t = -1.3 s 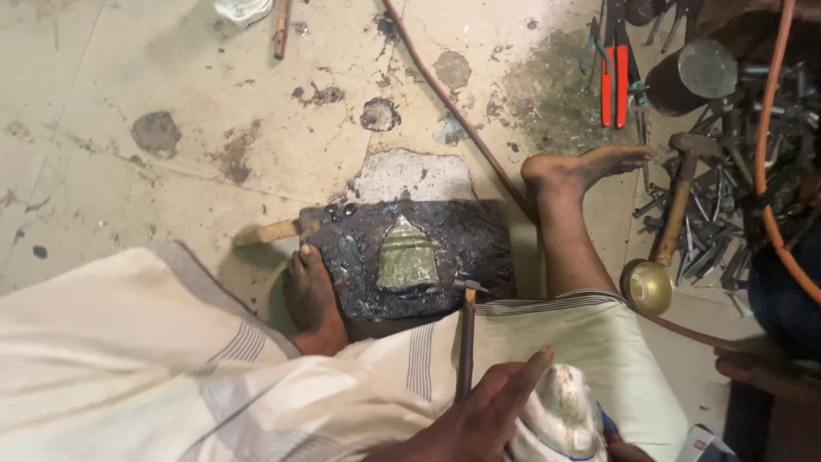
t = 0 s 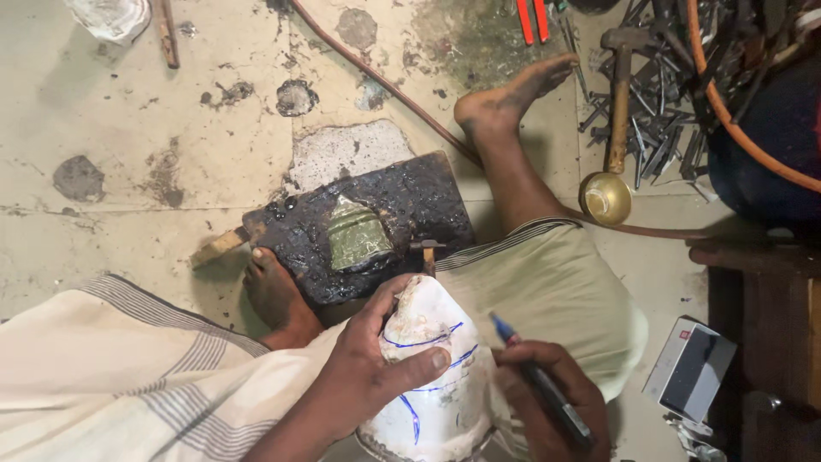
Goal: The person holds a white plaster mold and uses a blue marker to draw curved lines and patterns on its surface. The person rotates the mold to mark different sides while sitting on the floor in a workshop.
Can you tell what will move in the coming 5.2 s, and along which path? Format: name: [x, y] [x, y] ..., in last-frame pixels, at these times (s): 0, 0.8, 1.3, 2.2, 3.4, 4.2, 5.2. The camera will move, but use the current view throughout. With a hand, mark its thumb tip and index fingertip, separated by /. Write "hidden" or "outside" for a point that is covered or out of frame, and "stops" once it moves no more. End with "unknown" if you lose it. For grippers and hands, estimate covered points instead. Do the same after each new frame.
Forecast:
white plaster mold: [427, 372] [403, 402] stops
blue marker: [541, 382] outside outside outside [547, 442] outside outside
left hand: [444, 359]/[422, 284] [418, 381]/[417, 301] [418, 377]/[419, 300] [416, 375]/[418, 299] [422, 379]/[418, 300] stops
right hand: [511, 370]/[512, 353] [506, 442]/[489, 425] [501, 452]/[496, 442] [491, 434]/[486, 424] [501, 427]/[508, 412] [505, 455]/[499, 437] [500, 460]/[497, 447]

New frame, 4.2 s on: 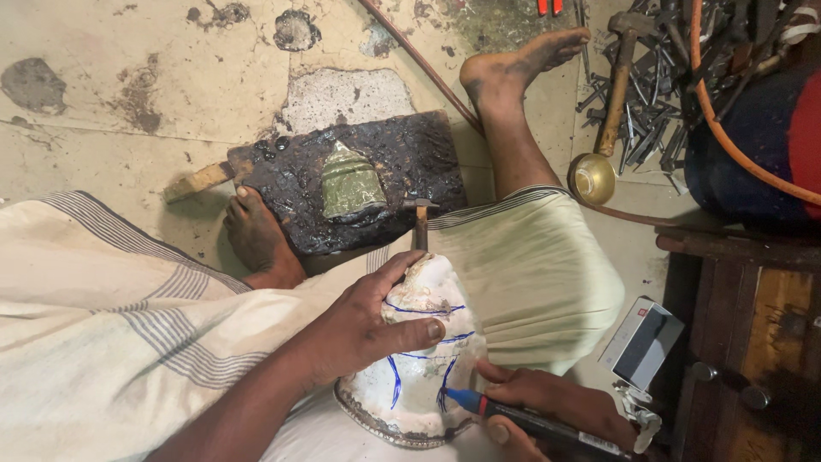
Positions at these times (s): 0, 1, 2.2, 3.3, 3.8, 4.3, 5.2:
blue marker: [535, 424] [536, 429] [562, 397] [563, 401] [562, 411] [564, 397] [571, 357]
right hand: [502, 414]/[497, 397] [501, 417]/[498, 405] [528, 392]/[526, 371] [529, 397]/[530, 380] [522, 406]/[524, 395] [525, 392]/[523, 376] [546, 358]/[535, 329]

